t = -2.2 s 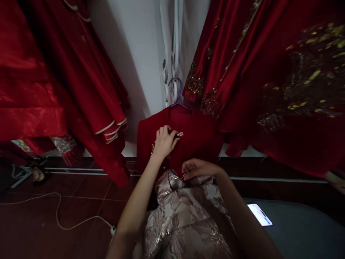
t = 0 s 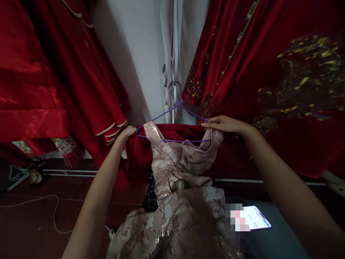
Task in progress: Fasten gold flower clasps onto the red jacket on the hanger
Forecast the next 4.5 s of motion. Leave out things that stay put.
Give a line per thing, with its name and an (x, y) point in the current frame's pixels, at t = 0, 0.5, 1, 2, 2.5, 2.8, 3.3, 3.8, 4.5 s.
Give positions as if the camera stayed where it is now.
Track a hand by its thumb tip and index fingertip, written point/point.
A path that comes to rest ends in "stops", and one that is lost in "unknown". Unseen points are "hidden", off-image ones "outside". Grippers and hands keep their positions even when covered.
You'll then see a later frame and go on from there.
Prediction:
red jacket with gold clasps: (143, 145) (147, 162) stops
pink brocade dress: (178, 194) (176, 194) (180, 193) (178, 204) (179, 203) (178, 202) (180, 197) (178, 195) (176, 196)
left hand: (138, 133)/(139, 134) (146, 126)/(146, 122) (144, 130)/(145, 131) (187, 157)/(184, 154) (185, 160)/(180, 158) (187, 160)/(182, 159) (149, 138)/(149, 138) (137, 140)/(138, 138) (139, 130)/(140, 129)
right hand: (204, 125)/(209, 127) (208, 123)/(206, 125) (222, 121)/(221, 120) unknown

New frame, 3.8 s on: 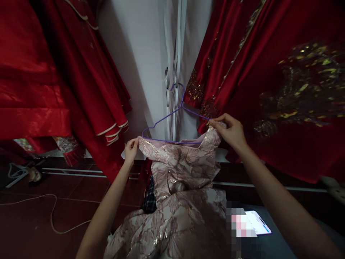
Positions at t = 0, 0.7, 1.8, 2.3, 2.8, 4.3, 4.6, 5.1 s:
red jacket with gold clasps: (146, 171) (146, 171) (138, 152) (149, 148) (148, 147) (176, 135) stops
pink brocade dress: (178, 198) (175, 199) (178, 197) (178, 198) (176, 220) stops
left hand: (138, 141)/(138, 139) (140, 131)/(141, 130) (136, 130)/(136, 134) (161, 119)/(160, 119) (160, 120)/(161, 125) (160, 129)/(159, 125) (163, 130)/(161, 125) (159, 131)/(157, 128)
right hand: (211, 122)/(213, 123) (209, 123)/(212, 123) (207, 125)/(210, 125) (209, 124)/(213, 127) (188, 128)/(192, 135) (244, 134)/(237, 128) (223, 135)/(222, 130) (186, 141)/(187, 138)

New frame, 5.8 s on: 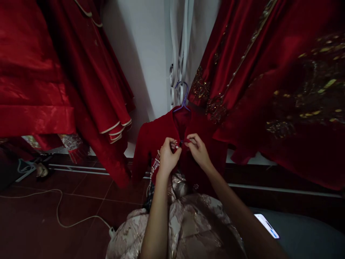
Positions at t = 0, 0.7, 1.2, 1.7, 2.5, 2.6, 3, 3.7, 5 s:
left hand: (180, 146)/(177, 142) (177, 149)/(178, 144) (181, 150)/(181, 144) (181, 151)/(181, 147) (181, 152)/(181, 149) (181, 152)/(182, 148) (179, 157)/(180, 144) (182, 155)/(186, 151) (169, 158)/(168, 157)
right hand: (185, 143)/(187, 140) (184, 149)/(181, 143) (184, 147)/(180, 142) (183, 149)/(180, 139) (181, 149)/(178, 141) (180, 148)/(179, 142) (182, 154)/(187, 145) (190, 155)/(186, 151) (181, 171)/(179, 170)

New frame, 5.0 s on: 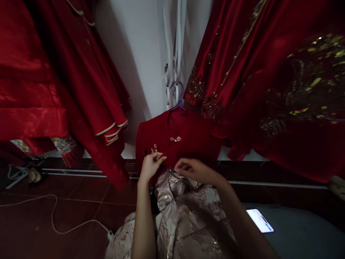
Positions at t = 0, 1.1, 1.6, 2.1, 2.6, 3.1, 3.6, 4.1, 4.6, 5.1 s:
left hand: (166, 158)/(166, 158) (160, 154)/(157, 150) (157, 153)/(156, 149) (155, 156)/(155, 152) (160, 173)/(157, 166) (168, 171)/(167, 164) (168, 175)/(168, 166) (169, 171)/(167, 169) (167, 169)/(168, 168) (164, 171)/(164, 167)
right hand: (179, 171)/(177, 170) (165, 156)/(168, 152) (161, 150)/(162, 147) (168, 155)/(164, 153) (177, 170)/(178, 163) (178, 166)/(179, 164) (174, 164)/(173, 161) (172, 166)/(171, 163) (172, 165)/(170, 161) (182, 157)/(179, 155)

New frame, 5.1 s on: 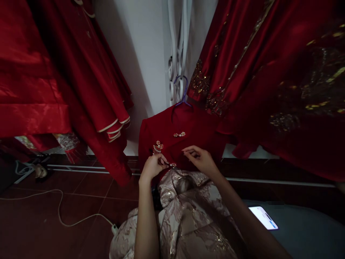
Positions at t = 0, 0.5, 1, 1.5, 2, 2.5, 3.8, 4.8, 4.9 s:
red jacket with gold clasps: (182, 139) (182, 139) (182, 139) (182, 139) (182, 140) (183, 139) (184, 141) (145, 156) (149, 168)
pink brocade dress: (182, 214) (182, 214) (182, 214) (182, 214) (182, 214) (182, 214) (182, 214) (185, 195) (184, 194)
left hand: (167, 168)/(166, 164) (169, 168)/(170, 164) (172, 168)/(170, 165) (169, 155)/(167, 154) (161, 148)/(161, 145) (174, 141)/(173, 136) (182, 135)/(182, 134) (145, 142)/(144, 142) unknown
right hand: (186, 154)/(183, 152) (175, 166)/(175, 164) (174, 167)/(174, 165) (179, 169)/(177, 167) (179, 173)/(178, 170) (182, 173)/(181, 171) (185, 117)/(188, 113) (221, 120)/(218, 124) (220, 120)/(217, 122)

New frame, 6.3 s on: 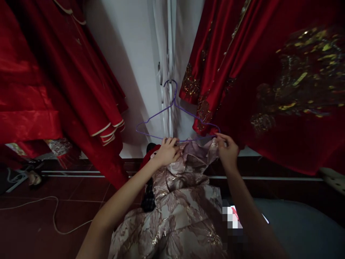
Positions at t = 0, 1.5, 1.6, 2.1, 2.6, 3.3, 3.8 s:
red jacket with gold clasps: (149, 155) (149, 155) (149, 155) (149, 155) (142, 163) (144, 144) (144, 141)
left hand: (181, 152)/(178, 151) (137, 137)/(139, 138) (136, 136)/(138, 136) (140, 127)/(145, 127) (141, 157)/(140, 157) (165, 112)/(165, 109) (154, 113)/(153, 118)
right hand: (219, 138)/(216, 134) (204, 115)/(206, 115) (204, 115)/(206, 115) (203, 116)/(206, 117) (203, 117)/(205, 117) (200, 118)/(204, 121) (176, 121)/(174, 128)

